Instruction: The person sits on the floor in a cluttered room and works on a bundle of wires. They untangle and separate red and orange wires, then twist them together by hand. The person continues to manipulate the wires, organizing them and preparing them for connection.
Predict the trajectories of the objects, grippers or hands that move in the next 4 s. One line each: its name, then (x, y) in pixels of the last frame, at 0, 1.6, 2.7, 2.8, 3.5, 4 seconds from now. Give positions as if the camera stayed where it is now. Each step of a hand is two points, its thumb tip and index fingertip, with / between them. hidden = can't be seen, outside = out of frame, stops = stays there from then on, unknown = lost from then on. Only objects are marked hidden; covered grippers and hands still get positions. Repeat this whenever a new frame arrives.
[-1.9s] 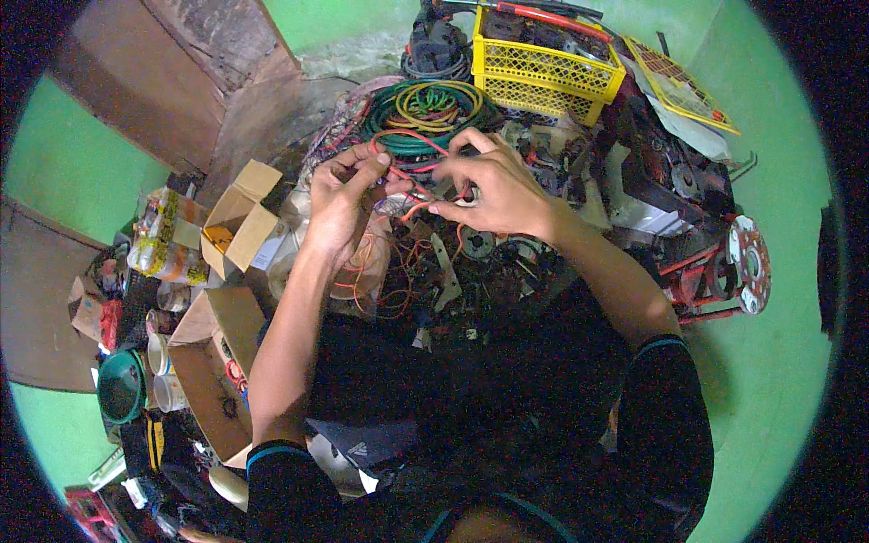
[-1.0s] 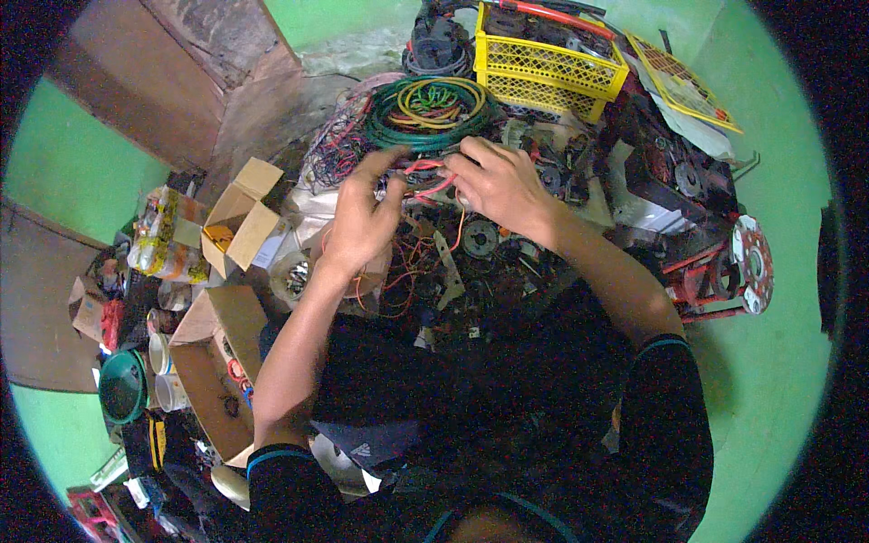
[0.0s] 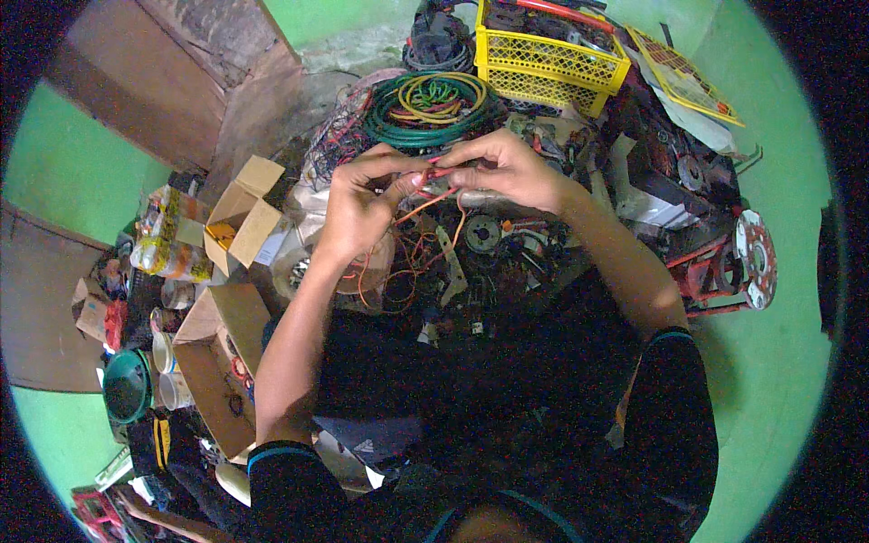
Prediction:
red and orange wire: (430, 181) (438, 152) (433, 188) (433, 186) (435, 178) (418, 157)
left hand: (425, 181)/(429, 169) (429, 201)/(433, 209) (407, 198)/(399, 193) (407, 195)/(397, 191) (402, 180)/(405, 181) (389, 157)/(390, 162)
right hand: (451, 183)/(441, 176) (469, 83)/(458, 73) (466, 160)/(449, 148) (466, 160)/(449, 150) (468, 143)/(439, 113) (448, 152)/(450, 110)

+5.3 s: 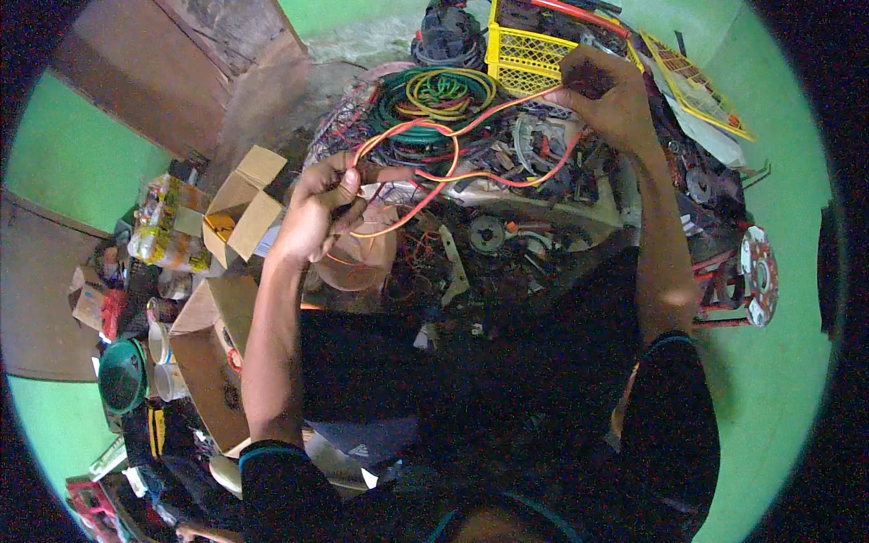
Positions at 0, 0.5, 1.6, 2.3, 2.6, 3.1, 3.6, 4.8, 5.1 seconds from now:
red and orange wire: (424, 166) (394, 152) (392, 158) (379, 176) (373, 175) (378, 142) (420, 172) (386, 172) (406, 182)
left hand: (357, 163)/(373, 174) (332, 149)/(351, 141) (351, 138)/(367, 140) (366, 150)/(367, 161) (380, 146)/(381, 155) (326, 136)/(334, 146) (397, 180)/(392, 186) (339, 175)/(342, 174) (374, 183)/(373, 190)
right hand: (546, 101)/(553, 81) (487, 175)/(487, 143) (429, 246)/(418, 234) (542, 115)/(526, 79) (390, 259)/(375, 248) (607, 64)/(589, 68) (643, 42)/(646, 57) (688, 98)/(663, 95) (623, 156)/(637, 129)

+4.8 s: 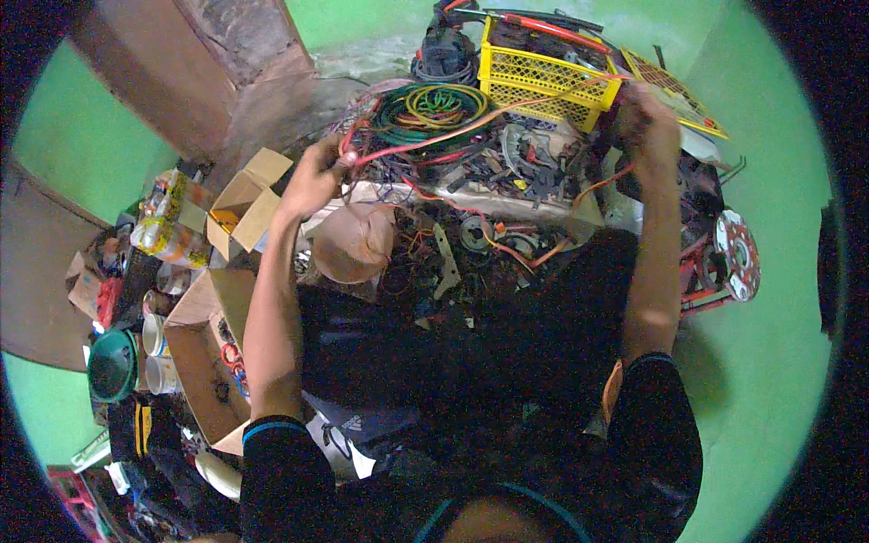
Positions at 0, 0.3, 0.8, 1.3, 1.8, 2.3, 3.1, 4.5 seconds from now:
red and orange wire: (394, 147) (410, 150) (439, 258) (438, 219) (417, 189) (400, 216) (398, 245) (425, 291)
left hand: (353, 151)/(355, 153) (385, 149)/(384, 156) (425, 265)/(421, 274) (426, 226)/(426, 234) (400, 192)/(400, 192) (363, 224)/(363, 237) (375, 265)/(377, 267) (414, 320)/(413, 305)
right hand: (640, 84)/(621, 86) (586, 133)/(597, 111) (475, 281)/(494, 254) (534, 179)/(541, 170) (479, 162)/(490, 166) (592, 135)/(591, 134) (552, 165)/(547, 152) (629, 213)/(623, 202)

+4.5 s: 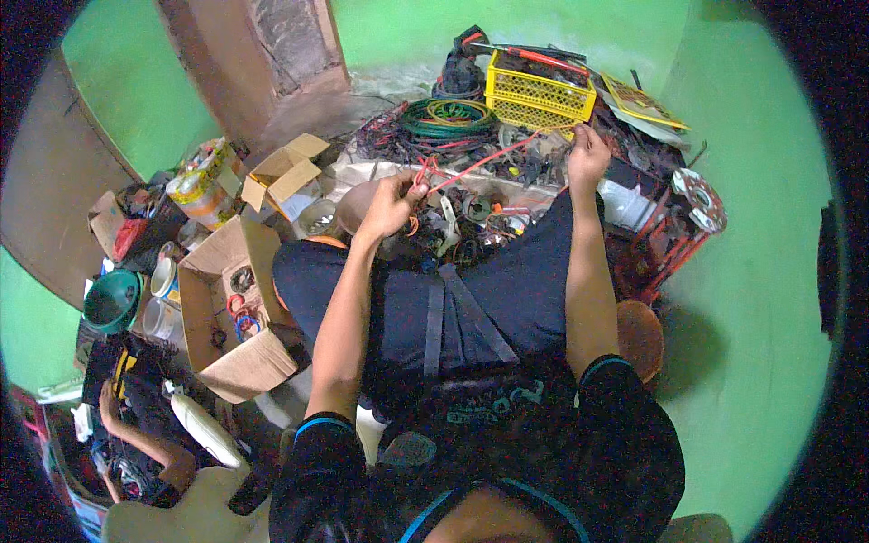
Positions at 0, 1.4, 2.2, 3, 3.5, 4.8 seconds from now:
red and orange wire: (437, 176) (484, 246) (459, 246) (457, 245) (492, 287) (483, 320)
left hand: (428, 188)/(428, 184) (474, 267)/(476, 253) (416, 240)/(420, 240) (406, 261)/(420, 274) (431, 317)/(446, 326) (457, 339)/(471, 302)
right hand: (576, 130)/(573, 127) (532, 267)/(528, 253) (616, 226)/(616, 219) (642, 246)/(638, 241) (529, 307)/(526, 304) (535, 310)/(533, 301)

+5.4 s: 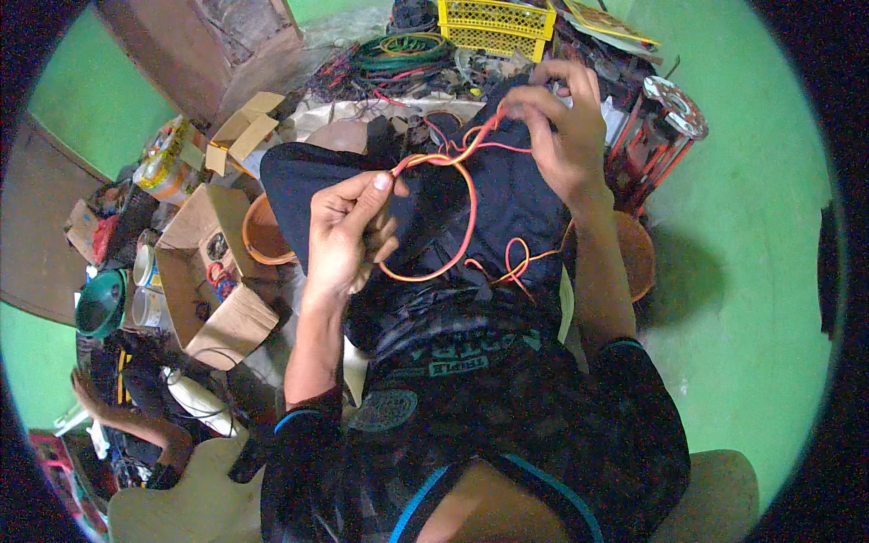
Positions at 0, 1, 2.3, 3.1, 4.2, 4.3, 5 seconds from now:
red and orange wire: (441, 197) (435, 186) (453, 216) (443, 174) (407, 162) (407, 160) (391, 160)
left hand: (382, 176)/(401, 195) (368, 156)/(393, 181) (386, 190)/(389, 215) (331, 179)/(341, 200) (295, 155)/(306, 173) (300, 156)/(312, 172) (291, 163)/(302, 173)
right hand: (518, 104)/(518, 93) (472, 153)/(455, 170) (534, 186)/(547, 209) (610, 126)/(632, 111) (643, 133)/(655, 106) (627, 136)/(639, 107) (632, 162)/(620, 157)

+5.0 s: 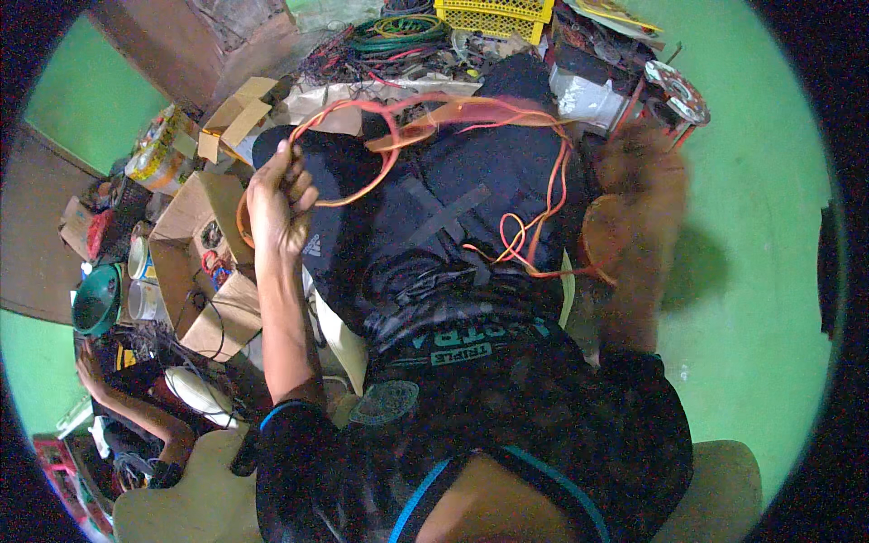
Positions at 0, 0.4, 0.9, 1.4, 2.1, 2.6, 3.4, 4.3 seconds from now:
red and orange wire: (391, 136) (352, 125) (401, 136) (365, 143) (384, 138) (328, 148) (400, 156) (417, 150)
left hand: (286, 141)/(297, 152) (236, 152)/(249, 160) (292, 140)/(305, 161) (257, 147)/(265, 164) (282, 136)/(297, 148) (214, 158)/(223, 166) (292, 138)/(306, 152) (319, 140)/(328, 158)
right hand: (642, 144)/(629, 138) (746, 163)/(739, 156) (425, 191)/(443, 165) (767, 182)/(756, 174) (486, 199)/(482, 191) (755, 219)/(748, 206) (452, 183)/(456, 171) (689, 128)/(680, 120)

